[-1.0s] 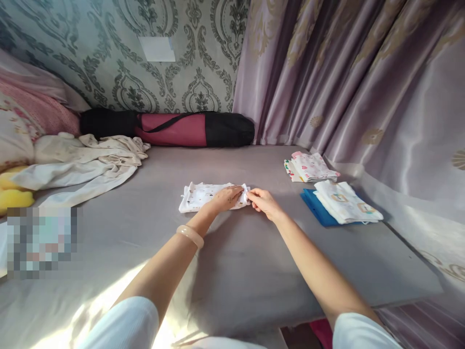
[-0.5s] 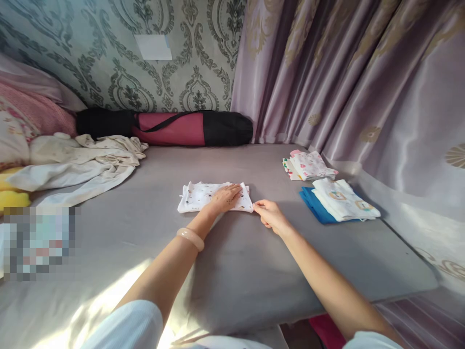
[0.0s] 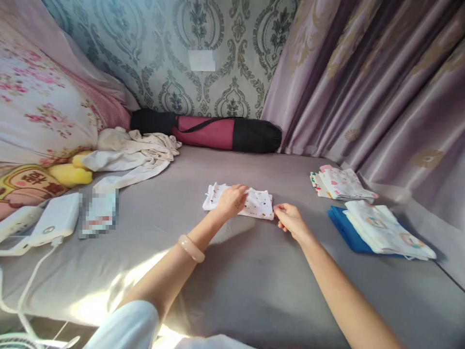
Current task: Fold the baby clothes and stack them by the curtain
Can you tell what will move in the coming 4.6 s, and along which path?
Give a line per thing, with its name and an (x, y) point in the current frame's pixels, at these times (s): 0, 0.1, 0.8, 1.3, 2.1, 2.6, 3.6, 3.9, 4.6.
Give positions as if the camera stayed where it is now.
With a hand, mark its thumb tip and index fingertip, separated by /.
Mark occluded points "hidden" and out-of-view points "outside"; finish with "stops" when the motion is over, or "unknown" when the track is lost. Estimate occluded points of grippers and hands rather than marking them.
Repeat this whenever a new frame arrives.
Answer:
left hand: (245, 195)/(249, 191) (221, 187)/(221, 187) (214, 190)/(212, 193) (216, 185)/(211, 192) (211, 187)/(207, 191) (235, 198)/(235, 191) (225, 196)/(221, 187) (221, 197)/(219, 188) (235, 195)/(234, 181)
right hand: (274, 207)/(272, 209) (272, 201)/(270, 204) (267, 196)/(268, 199) (266, 193)/(268, 198) (273, 197)/(273, 196) (237, 200)/(236, 191) (258, 202)/(260, 191) (260, 203)/(261, 192) (247, 196)/(248, 181)

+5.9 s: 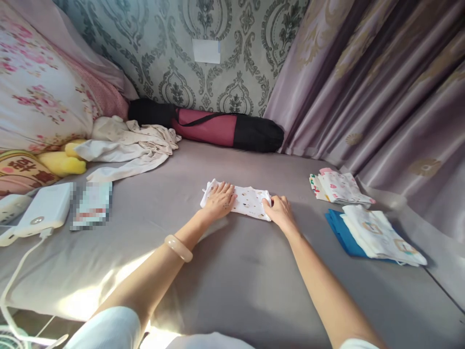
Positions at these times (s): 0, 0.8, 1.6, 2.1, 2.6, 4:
white baby garment with dark dots: (240, 201) (236, 192) (215, 192) (217, 194) (214, 194) (222, 193)
left hand: (234, 196)/(233, 187) (236, 198)/(237, 188) (208, 189)/(211, 194) (209, 191)/(209, 193) (202, 189)/(207, 185) unknown
right hand: (266, 200)/(270, 202) (248, 181)/(253, 176) (210, 185)/(213, 182) (224, 176)/(221, 170) (218, 187)/(220, 180) (228, 203)/(227, 187)

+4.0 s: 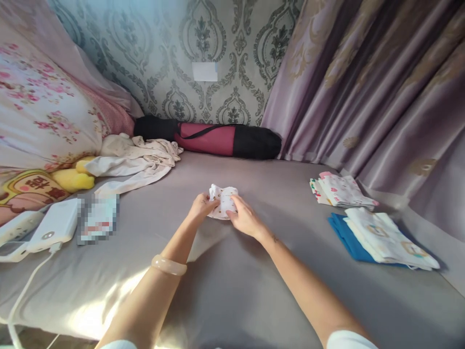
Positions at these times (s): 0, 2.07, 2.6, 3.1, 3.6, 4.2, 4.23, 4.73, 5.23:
white baby garment with dark dots: (223, 202) (383, 229) (386, 233) hidden hidden hidden hidden hidden hidden
cream printed long-sleeve baby shirt: (156, 150) (156, 150) (156, 150) (156, 150) (156, 150) (156, 154) (155, 154) (149, 129) (190, 134)
right hand: (229, 211)/(228, 195) (426, 236)/(449, 231) (364, 220)/(368, 215) unknown

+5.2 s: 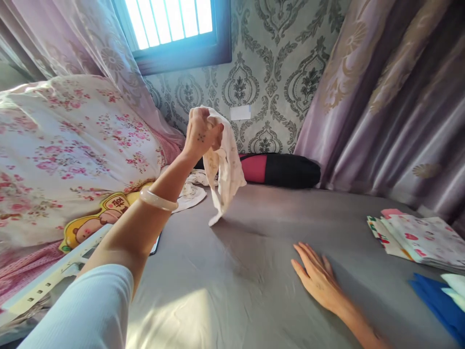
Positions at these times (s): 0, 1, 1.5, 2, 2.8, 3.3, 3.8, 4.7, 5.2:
cream printed long-sleeve baby shirt: (225, 163) (277, 223) (279, 203) (290, 167) (278, 202) (287, 192) (286, 203) (283, 201) (291, 196)
left hand: (219, 124)/(210, 114) (250, 190)/(247, 174) (235, 173)/(232, 175) (246, 159)/(242, 163) (255, 170)/(253, 172) (252, 155)/(251, 160) (248, 155)/(245, 158) (248, 159)/(248, 161) (247, 149)/(250, 149)

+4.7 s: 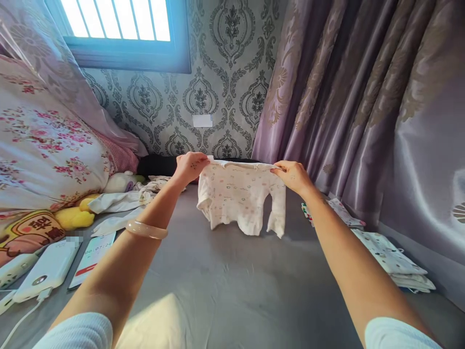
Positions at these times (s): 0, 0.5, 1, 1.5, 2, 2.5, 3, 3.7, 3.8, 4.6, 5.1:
cream printed long-sleeve baby shirt: (239, 195) (243, 188) (234, 216) (231, 251) (231, 249) (230, 246) (228, 244) (227, 243) (227, 244) (232, 238) (231, 239)
left hand: (209, 161)/(209, 164) (207, 152)/(210, 153) (175, 152)/(182, 141) (208, 205)/(209, 206) (212, 205)/(212, 207) (214, 205)/(213, 206) (200, 206)/(200, 211) (197, 209)/(192, 210) (195, 213)/(191, 212) (174, 215)/(174, 212) (157, 207)/(157, 207)
right hand: (272, 169)/(271, 169) (287, 160)/(283, 157) (301, 170)/(299, 166) (260, 209)/(261, 209) (257, 211)/(258, 212) (255, 211)/(258, 212) (236, 213)/(237, 210) (230, 216)/(236, 209) (230, 216)/(236, 209) (204, 216)/(209, 208) (203, 215)/(209, 208)

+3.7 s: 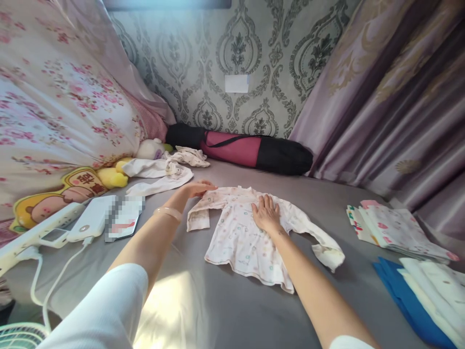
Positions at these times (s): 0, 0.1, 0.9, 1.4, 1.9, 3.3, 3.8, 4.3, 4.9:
left hand: (219, 192)/(214, 190) (217, 195)/(213, 193) (196, 193)/(196, 189) (181, 181)/(181, 181) (177, 186)/(178, 183) (215, 246)/(203, 255) unknown
right hand: (254, 204)/(262, 197) (254, 204)/(261, 197) (225, 199)/(231, 191) (225, 198)/(232, 190) (223, 199)/(229, 191) (290, 270)/(298, 283) (296, 282)/(298, 287) (337, 259)/(343, 254) (341, 241)/(335, 229)

